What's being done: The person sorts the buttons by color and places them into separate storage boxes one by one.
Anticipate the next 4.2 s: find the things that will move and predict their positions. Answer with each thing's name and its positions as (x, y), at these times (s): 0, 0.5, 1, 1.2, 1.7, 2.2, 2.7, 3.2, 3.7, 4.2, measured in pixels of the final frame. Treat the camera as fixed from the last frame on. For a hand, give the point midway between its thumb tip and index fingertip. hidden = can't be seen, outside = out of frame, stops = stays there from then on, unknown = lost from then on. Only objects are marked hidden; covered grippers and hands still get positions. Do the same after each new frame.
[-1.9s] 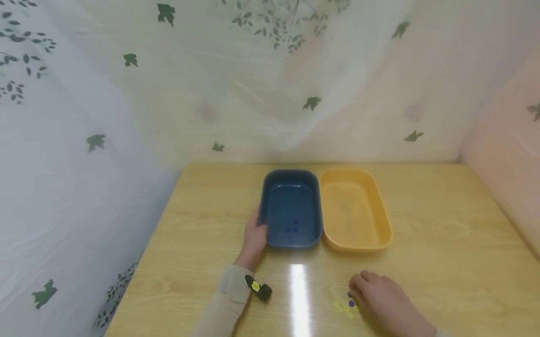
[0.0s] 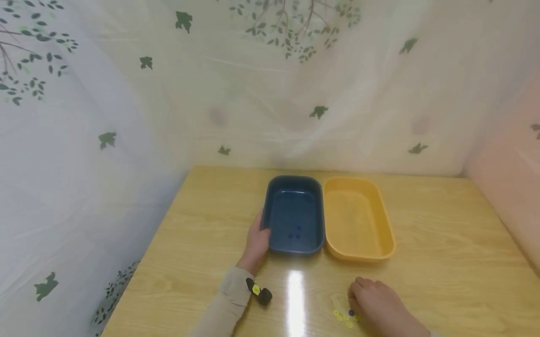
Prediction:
right hand: (355, 305) (354, 309) (353, 311) (355, 311) (357, 312) (358, 309) (360, 297) (338, 258) (326, 233) (319, 223)

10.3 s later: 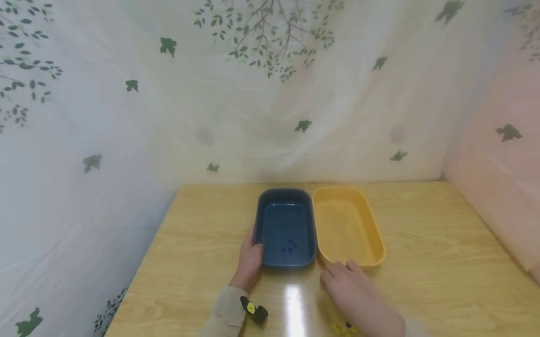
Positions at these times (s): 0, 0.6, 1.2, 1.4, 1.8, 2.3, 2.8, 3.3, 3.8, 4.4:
right hand: (329, 286) (354, 322) (356, 314) (358, 313) (351, 296) (350, 292) (344, 309) (345, 311) (347, 309) (347, 307)

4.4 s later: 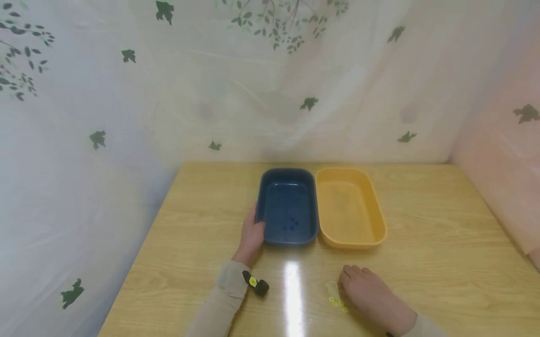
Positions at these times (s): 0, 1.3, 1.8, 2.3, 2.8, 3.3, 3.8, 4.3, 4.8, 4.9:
right hand: (348, 288) (346, 291) (347, 288) (347, 289) (348, 284) (345, 277) (323, 244) (299, 220) (293, 214) (292, 214)

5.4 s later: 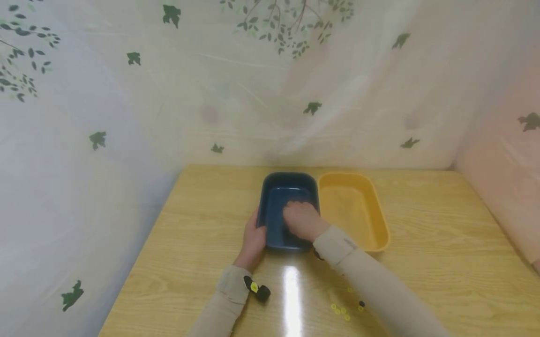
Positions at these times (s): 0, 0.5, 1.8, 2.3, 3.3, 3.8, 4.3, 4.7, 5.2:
right hand: (291, 222) (291, 221) (294, 218) (303, 223) (358, 280) (370, 305) (366, 305) (363, 305) (364, 297)

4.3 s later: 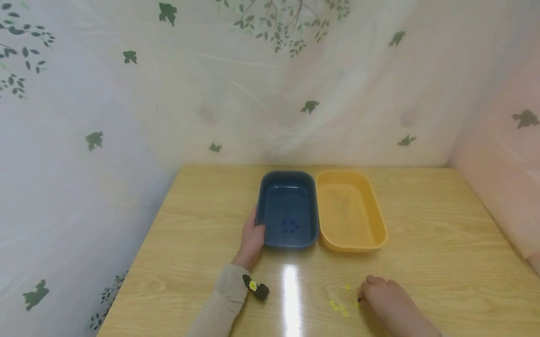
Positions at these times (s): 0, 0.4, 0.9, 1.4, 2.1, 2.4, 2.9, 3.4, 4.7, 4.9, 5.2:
right hand: (364, 304) (361, 304) (361, 296) (359, 296) (358, 297) (356, 290) (341, 262) (319, 233) (305, 226) stops

